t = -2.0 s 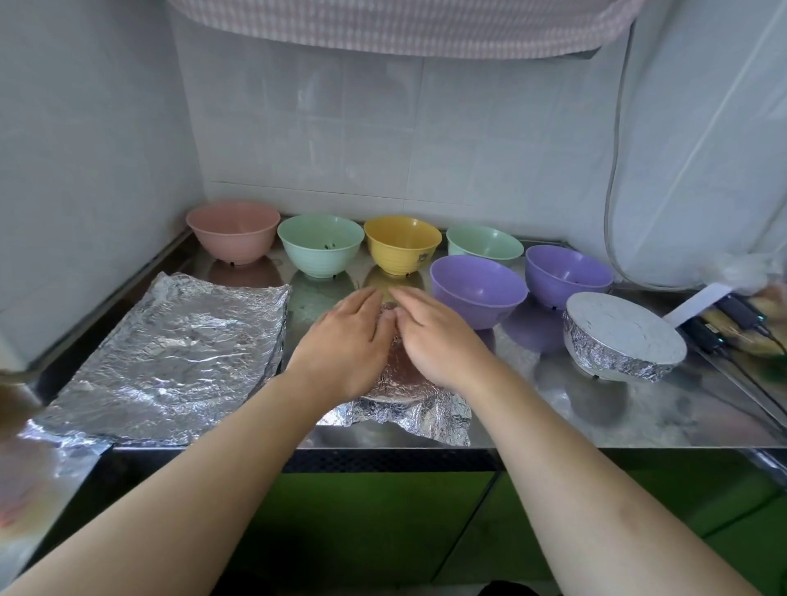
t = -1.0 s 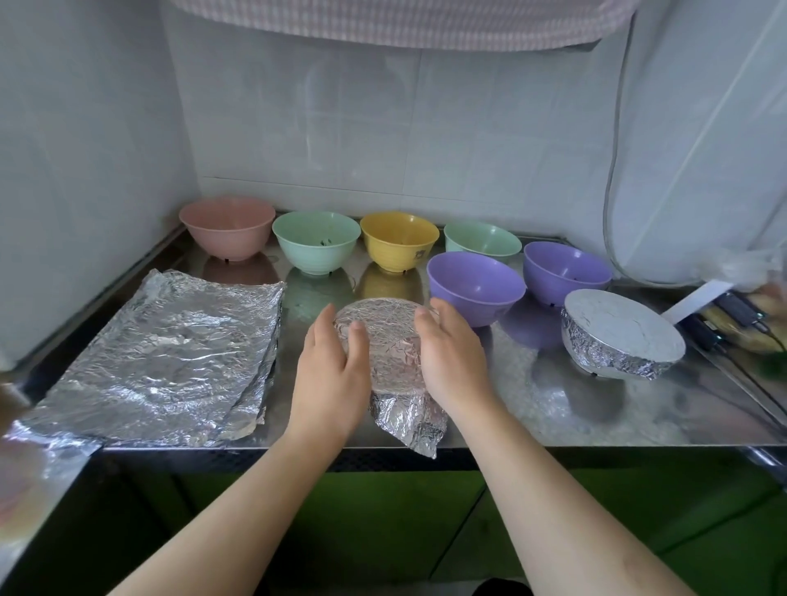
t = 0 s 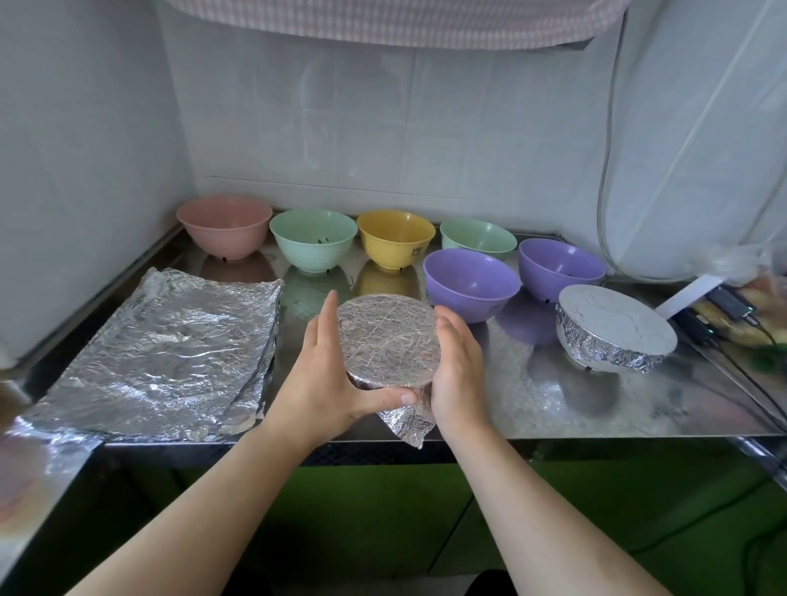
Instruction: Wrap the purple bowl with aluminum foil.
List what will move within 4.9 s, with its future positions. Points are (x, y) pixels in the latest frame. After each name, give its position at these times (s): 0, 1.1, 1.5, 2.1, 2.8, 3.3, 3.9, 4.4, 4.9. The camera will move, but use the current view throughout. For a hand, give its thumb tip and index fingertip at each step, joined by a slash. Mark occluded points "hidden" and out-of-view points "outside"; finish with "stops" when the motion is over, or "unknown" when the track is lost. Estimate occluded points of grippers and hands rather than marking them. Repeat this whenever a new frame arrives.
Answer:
left hand: (417, 402)/(331, 290) (409, 411)/(333, 293) (409, 410)/(336, 287) (412, 412)/(345, 287) (420, 410)/(345, 284) (420, 408)/(346, 285) (399, 431)/(342, 283) (358, 298)/(354, 290) (326, 284)/(341, 298)
right hand: (439, 316)/(432, 303) (416, 394)/(442, 306) unknown

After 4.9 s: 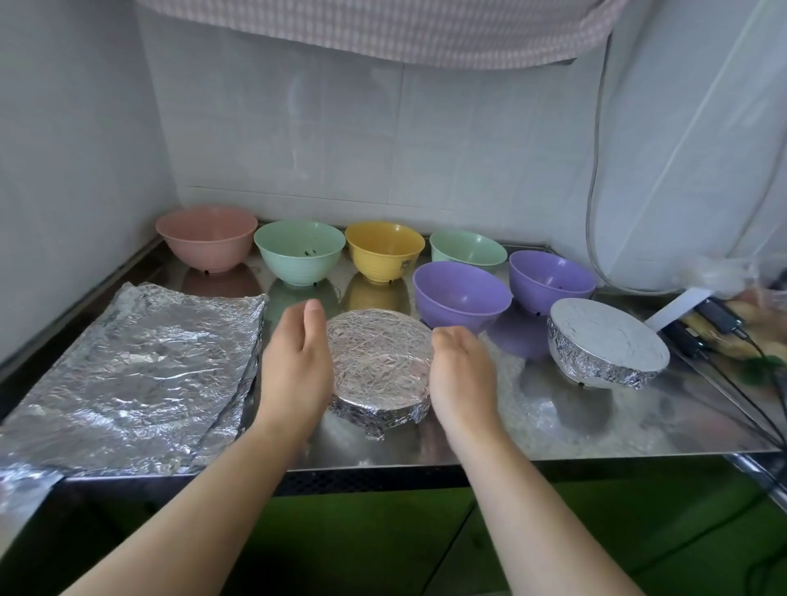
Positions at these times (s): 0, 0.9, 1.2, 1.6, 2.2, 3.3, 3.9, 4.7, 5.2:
left hand: (311, 302)/(327, 316) (327, 323)/(310, 312) (346, 329)/(320, 314) (400, 368)/(325, 316) (418, 430)/(330, 309) (400, 430)/(322, 303) (408, 437)/(326, 300) (390, 450)/(326, 294) (332, 328)/(322, 312)
right hand: (445, 332)/(431, 350) (443, 324)/(436, 343) (419, 323)/(409, 312) (424, 328)/(410, 324) (427, 327)/(411, 331) (407, 424)/(428, 324) (390, 429)/(427, 322) (399, 434)/(450, 319) (439, 328)/(430, 305)

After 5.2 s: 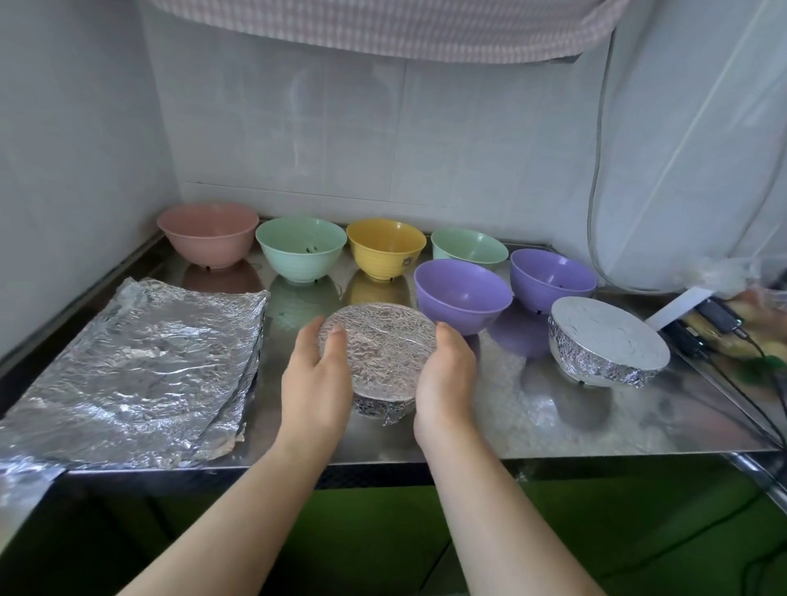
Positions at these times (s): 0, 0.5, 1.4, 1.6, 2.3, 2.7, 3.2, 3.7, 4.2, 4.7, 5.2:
left hand: (334, 324)/(323, 308) (326, 326)/(333, 311) (310, 327)/(323, 313) (328, 325)/(325, 308) (315, 326)/(330, 329) (314, 323)/(328, 316) (326, 329)/(323, 313) (320, 322)/(352, 330) (431, 433)/(335, 319) (413, 432)/(326, 318) (418, 431)/(326, 318)
right hand: (441, 325)/(431, 302) (437, 333)/(429, 309) (447, 313)/(434, 329) (420, 304)/(405, 301) (435, 318)/(420, 323) (444, 331)/(423, 338) (429, 318)/(414, 324) (436, 314)/(425, 323) (421, 426)/(427, 358) (420, 427)/(428, 358) (441, 413)/(442, 347)

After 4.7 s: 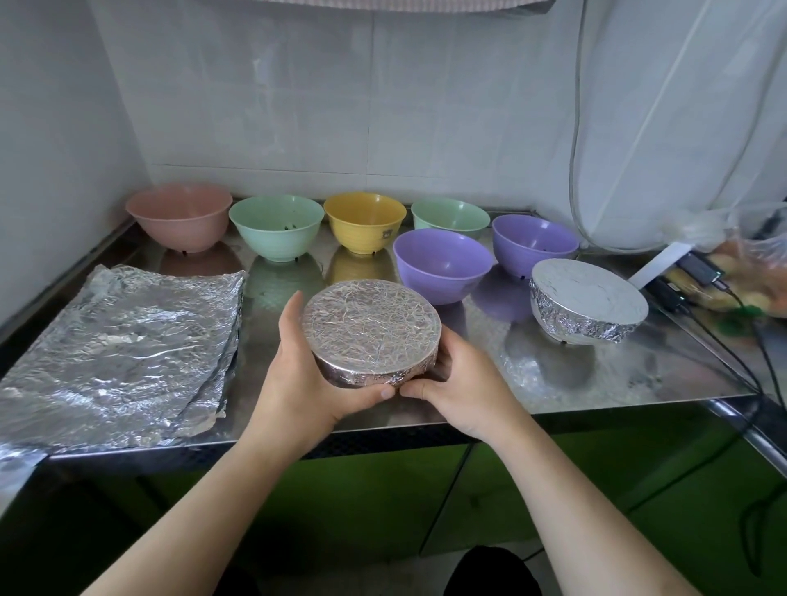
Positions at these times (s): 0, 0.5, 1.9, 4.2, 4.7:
left hand: (393, 397)/(301, 292) (395, 395)/(300, 291) (328, 284)/(351, 283) (304, 298)/(330, 288) (293, 321)/(318, 290)
right hand: (403, 393)/(408, 327) (423, 379)/(421, 314) (451, 309)/(418, 296) (420, 311)/(408, 310) (434, 315)/(415, 287)

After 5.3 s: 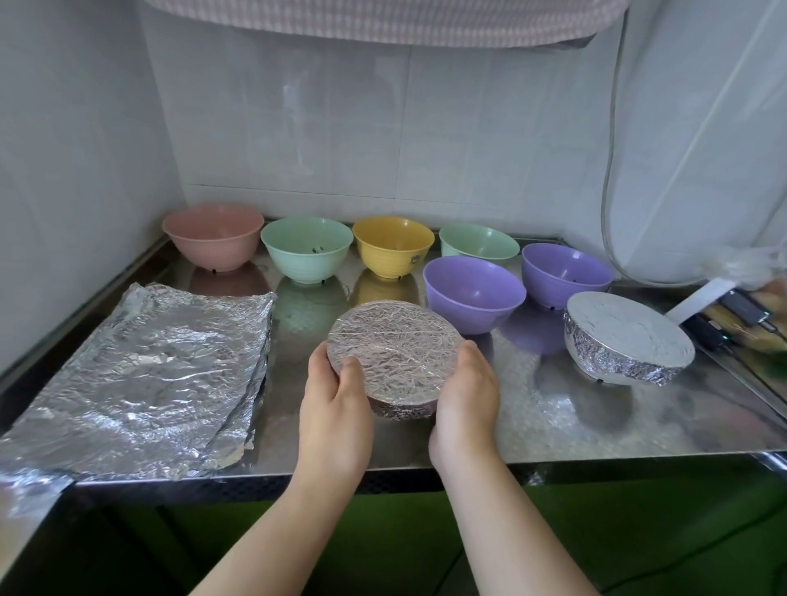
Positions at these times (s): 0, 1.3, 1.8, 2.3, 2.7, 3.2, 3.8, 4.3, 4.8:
foil-covered bowl: (395, 358) (397, 366) (401, 367) (405, 365) (406, 363) (412, 364) (413, 364) (417, 360) (507, 269)
left hand: (344, 356)/(352, 334) (329, 323)/(364, 320) (327, 311)/(357, 312) (336, 322)/(367, 323) (398, 404)/(374, 335) (380, 410)/(365, 345) (328, 395)/(333, 349) (353, 348)/(377, 350) (450, 244)/(445, 273)
right hand: (460, 349)/(435, 339) (467, 341)/(459, 320) (487, 343)/(456, 330) (472, 336)/(440, 326) (424, 407)/(444, 345) (439, 425)/(445, 349) (472, 417)/(464, 343) (488, 368)/(469, 363) (574, 280)/(558, 289)

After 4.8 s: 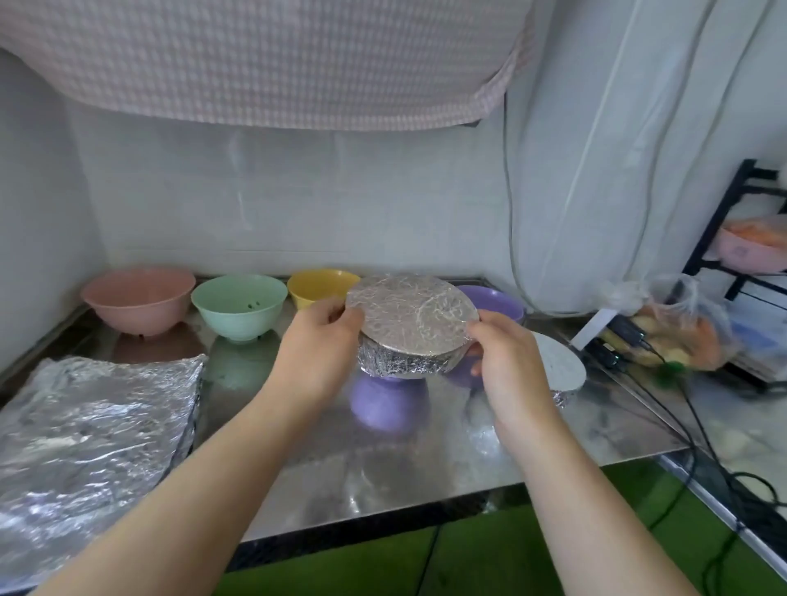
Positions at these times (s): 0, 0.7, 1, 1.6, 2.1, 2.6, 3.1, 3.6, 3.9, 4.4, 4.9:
foil-covered bowl: (411, 323) (483, 248) (475, 255) (474, 271) (473, 283) stops
purple plastic bowl: (493, 305) (493, 305) (493, 305) (493, 305) (493, 305) (493, 305) (490, 319) (489, 274) (471, 262) (340, 367) (300, 412)
left hand: (359, 305)/(361, 329) (459, 248)/(463, 250) (454, 253)/(448, 260) (452, 263)/(450, 265) (458, 264)/(456, 266) (452, 265)/(448, 266) (454, 292)/(455, 297) (452, 260)/(452, 270) (420, 249)/(427, 261) (264, 370)/(284, 375) (229, 408)/(237, 412)
right hand: (469, 327)/(458, 335) (519, 253)/(515, 246) (509, 263)/(497, 256) (509, 271)/(505, 274) (500, 275)/(496, 279) (512, 286)/(506, 291) (528, 306)/(526, 312) (532, 275)/(526, 284) (521, 255)/(517, 263) (415, 352)/(398, 364) (374, 397)/(364, 405)

